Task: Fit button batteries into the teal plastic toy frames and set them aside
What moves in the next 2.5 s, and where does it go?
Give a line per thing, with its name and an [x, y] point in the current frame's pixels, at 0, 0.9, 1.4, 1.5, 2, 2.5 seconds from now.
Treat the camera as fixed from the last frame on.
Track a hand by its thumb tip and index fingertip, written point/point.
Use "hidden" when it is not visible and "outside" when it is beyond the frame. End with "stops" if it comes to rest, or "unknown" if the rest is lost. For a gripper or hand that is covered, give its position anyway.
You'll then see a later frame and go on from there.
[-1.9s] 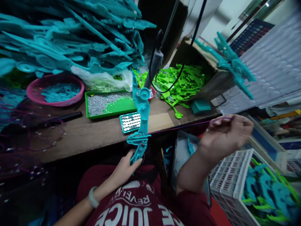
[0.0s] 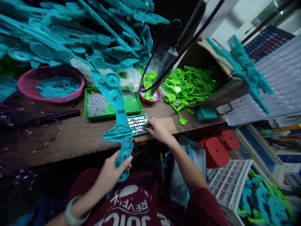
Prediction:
teal plastic toy frame: [121, 117] [117, 116] [113, 116] [112, 116] [101, 115] [109, 115]
left hand: [131, 156]/[129, 162] [128, 155]/[127, 148] [130, 156]/[130, 150] [129, 158]/[129, 150] [126, 158]/[124, 153] [125, 154]/[125, 149]
right hand: [147, 128]/[146, 128] [136, 145]/[134, 148] [136, 159]/[128, 155] [132, 159]/[125, 157] [147, 129]/[145, 130] [135, 142]/[135, 142]

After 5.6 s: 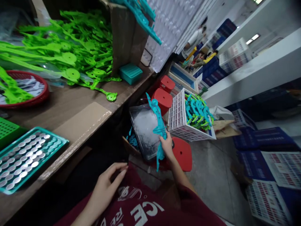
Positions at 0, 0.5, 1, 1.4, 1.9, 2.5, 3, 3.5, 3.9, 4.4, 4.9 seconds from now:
teal plastic toy frame: [160, 127] [81, 146] [32, 175] [57, 157] [33, 172] outside hidden hidden hidden hidden outside
left hand: [126, 169]/[128, 166] [78, 158]/[89, 144] [60, 175]/[71, 164] [61, 174]/[72, 166] [38, 190]/[49, 164] [1, 187]/[24, 176] unknown
right hand: [160, 135]/[162, 131] [95, 146]/[98, 131] unknown

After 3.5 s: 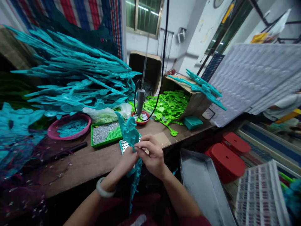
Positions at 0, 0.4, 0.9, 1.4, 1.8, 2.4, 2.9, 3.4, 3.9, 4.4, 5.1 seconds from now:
teal plastic toy frame: [134, 148] [107, 151] [102, 155] [107, 149] [109, 150] [114, 148] [114, 147] [114, 147] [117, 146] [120, 147] [120, 147]
right hand: [139, 145]/[136, 144] [136, 153]/[135, 153] [127, 157]/[121, 155] [132, 169]/[131, 173] [126, 169]/[125, 173] [128, 166]/[125, 167] [127, 164]/[125, 166] [125, 164]/[124, 166] [119, 160]/[119, 157] [123, 160]/[121, 161] [122, 160]/[122, 159]

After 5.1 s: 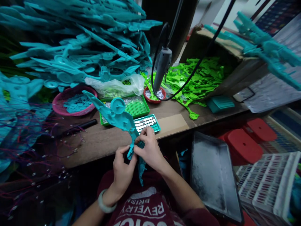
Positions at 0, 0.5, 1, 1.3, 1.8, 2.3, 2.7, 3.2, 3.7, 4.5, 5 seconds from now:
teal plastic toy frame: [132, 130] [127, 129] [130, 126] [131, 129] [103, 132] [107, 139] [103, 125] [109, 122] [112, 120] [110, 113] [113, 115]
left hand: [134, 153]/[129, 147] [133, 145]/[129, 141] [137, 145]/[134, 141] [137, 146]/[134, 140] [119, 145]/[116, 143] [135, 165]/[137, 162] [132, 153]/[130, 153] [126, 147]/[129, 148] [126, 143]/[132, 147] [125, 139]/[133, 142] [127, 140]/[135, 143]
right hand: [135, 145]/[135, 145] [136, 133]/[137, 135] [139, 132]/[137, 134] [144, 128]/[141, 127] [186, 126]/[185, 126] [168, 177]/[168, 179] [155, 122]/[155, 123] [155, 119]/[155, 119] [154, 119]/[153, 120] [155, 120]/[155, 122] [150, 125]/[150, 127]

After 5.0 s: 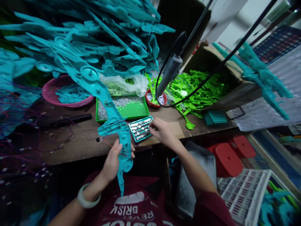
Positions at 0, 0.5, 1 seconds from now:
left hand: [123, 142]/[131, 145] [124, 143]/[131, 137] [127, 144]/[132, 141]
right hand: [149, 129]/[149, 131] [137, 150]/[131, 151] [142, 143]/[137, 140]

